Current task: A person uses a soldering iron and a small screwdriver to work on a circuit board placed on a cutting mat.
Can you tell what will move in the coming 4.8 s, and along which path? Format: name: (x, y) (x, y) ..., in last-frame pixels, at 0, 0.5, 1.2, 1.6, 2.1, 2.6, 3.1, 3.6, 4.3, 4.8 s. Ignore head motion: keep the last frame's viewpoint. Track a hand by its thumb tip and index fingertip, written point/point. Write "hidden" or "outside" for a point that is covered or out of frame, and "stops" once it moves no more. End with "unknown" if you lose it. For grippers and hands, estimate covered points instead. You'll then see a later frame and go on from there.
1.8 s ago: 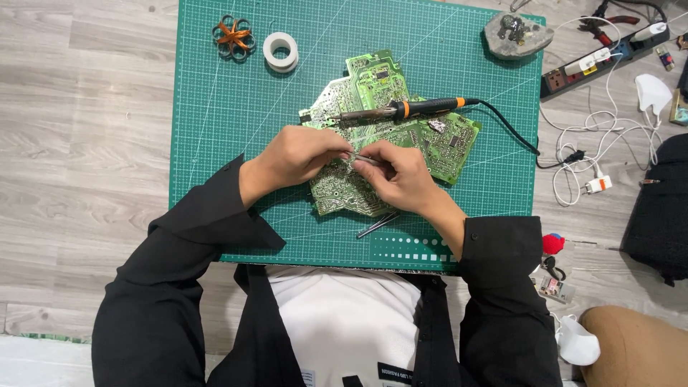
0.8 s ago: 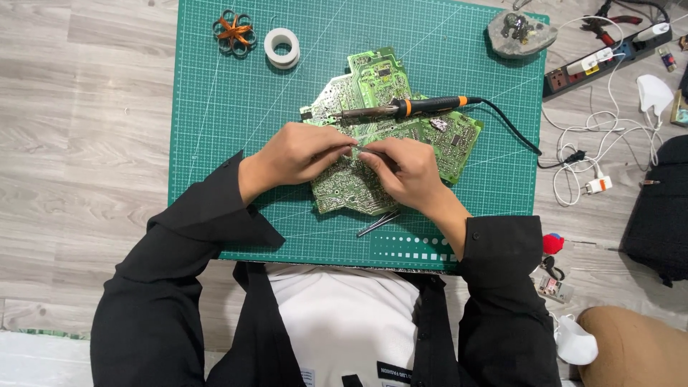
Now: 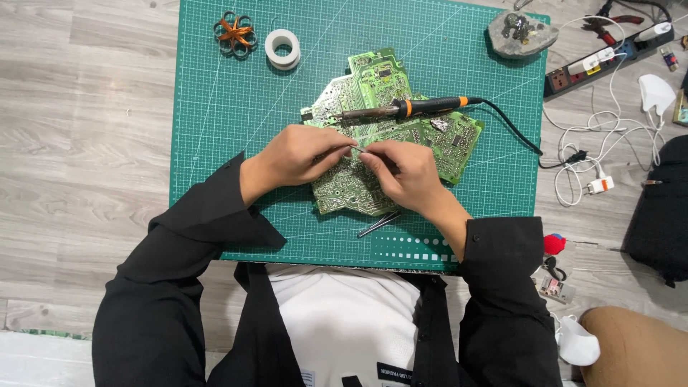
right hand: (365, 153)/(364, 152) (367, 150)/(369, 145) (381, 143)/(380, 141) (378, 147)/(378, 140) (374, 149)/(374, 142) (370, 150)/(371, 147) (367, 153)/(368, 150) stops

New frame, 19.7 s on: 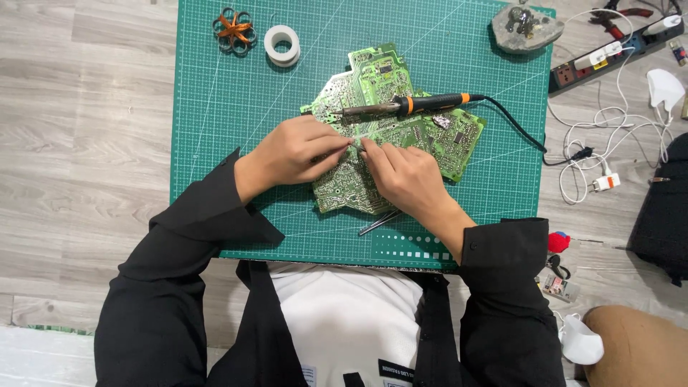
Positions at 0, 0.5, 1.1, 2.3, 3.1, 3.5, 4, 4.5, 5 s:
left hand: (342, 148)/(347, 144) (352, 152)/(347, 139) (348, 140)/(354, 132) (344, 142)/(351, 132) (345, 136)/(353, 137) stops

